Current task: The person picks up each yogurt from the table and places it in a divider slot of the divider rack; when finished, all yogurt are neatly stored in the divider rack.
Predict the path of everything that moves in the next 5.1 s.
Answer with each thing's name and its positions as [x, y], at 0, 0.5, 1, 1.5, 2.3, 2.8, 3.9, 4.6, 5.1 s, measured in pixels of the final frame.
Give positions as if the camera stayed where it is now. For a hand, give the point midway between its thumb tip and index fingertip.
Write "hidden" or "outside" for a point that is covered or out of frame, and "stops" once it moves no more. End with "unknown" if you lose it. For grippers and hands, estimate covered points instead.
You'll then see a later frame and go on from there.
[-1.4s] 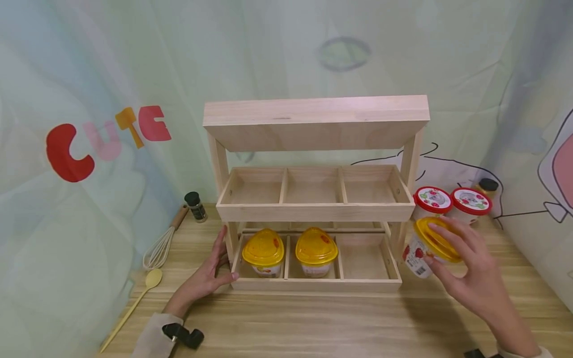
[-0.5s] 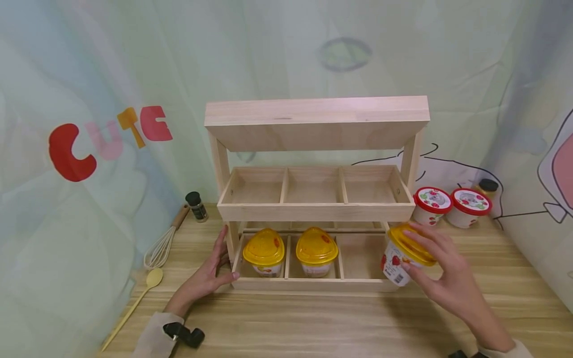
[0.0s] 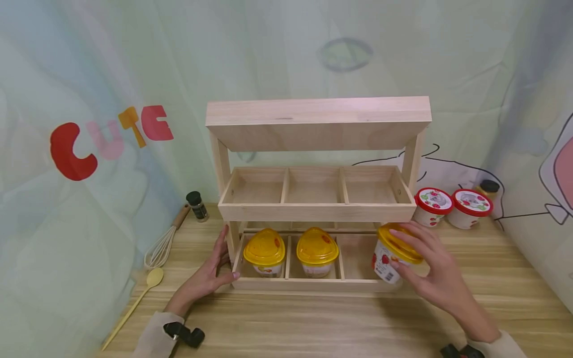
yellow-lidded yogurt cup: [395, 254] [383, 252] [372, 250] [364, 249] stops
right hand: [380, 248] [367, 248] [355, 247] [347, 250] [346, 254] [345, 253] [380, 246] [398, 233] [397, 222]

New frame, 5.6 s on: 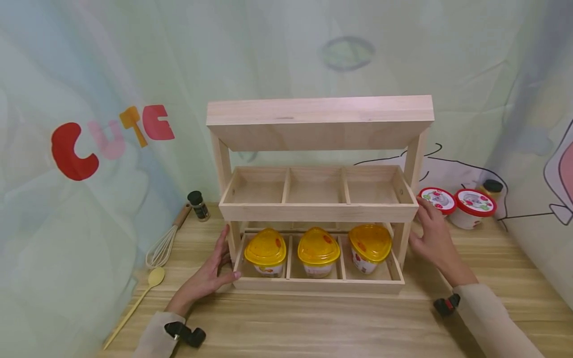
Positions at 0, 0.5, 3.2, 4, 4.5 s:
right hand: [395, 214] [388, 212] [388, 196] [401, 199] [406, 202]

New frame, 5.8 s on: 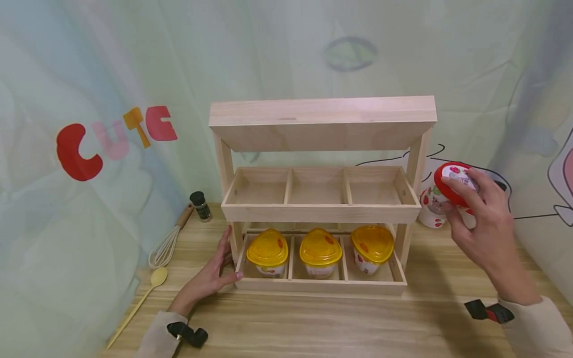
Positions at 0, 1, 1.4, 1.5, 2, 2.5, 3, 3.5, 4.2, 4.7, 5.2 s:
red-lidded white yogurt cup: [449, 191] [442, 178] [428, 178] [424, 178] [404, 175] [382, 173] [362, 169] [347, 167] [316, 169] [301, 169] [286, 168]
right hand: [431, 196] [426, 184] [413, 186] [409, 186] [391, 182] [369, 179] [348, 175] [334, 173] [303, 175] [287, 173] [273, 172]

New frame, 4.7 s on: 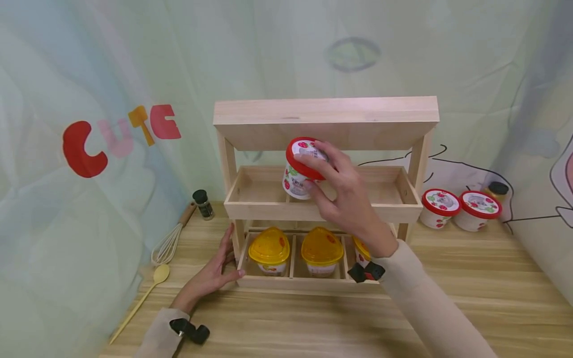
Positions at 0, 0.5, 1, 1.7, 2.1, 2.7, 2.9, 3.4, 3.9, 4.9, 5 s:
red-lidded white yogurt cup: [304, 168] [289, 166] [275, 167] [261, 173] [258, 178] [258, 181] [257, 181] [259, 181] stops
right hand: [290, 172] [276, 171] [261, 172] [246, 176] [245, 181] [241, 187] [244, 188] [247, 187] [264, 187] [316, 188] [321, 189]

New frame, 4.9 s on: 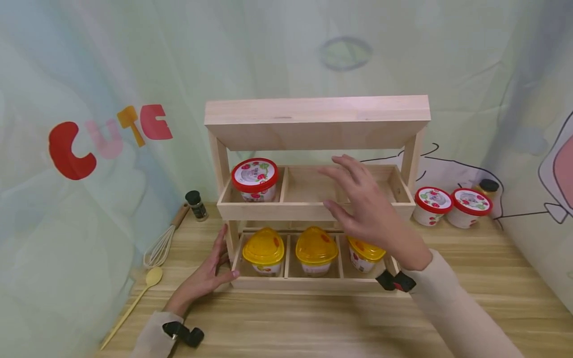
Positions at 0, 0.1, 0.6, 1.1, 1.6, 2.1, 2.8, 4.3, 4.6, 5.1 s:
right hand: [310, 188] [314, 189] [339, 191] [364, 193] [388, 192] [398, 191] [408, 192] [411, 200] [408, 200] [405, 198]

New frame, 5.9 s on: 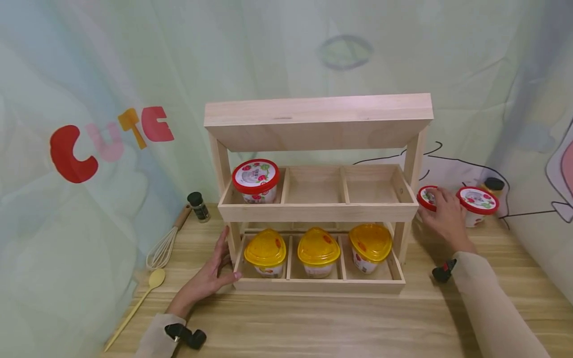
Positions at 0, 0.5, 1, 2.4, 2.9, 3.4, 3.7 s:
red-lidded white yogurt cup: [432, 204] [431, 203] [432, 205] [458, 176] [459, 174] [453, 175] [443, 176]
right hand: [409, 199] [410, 201] [410, 201] [435, 171] [440, 171] [436, 173] [429, 174]

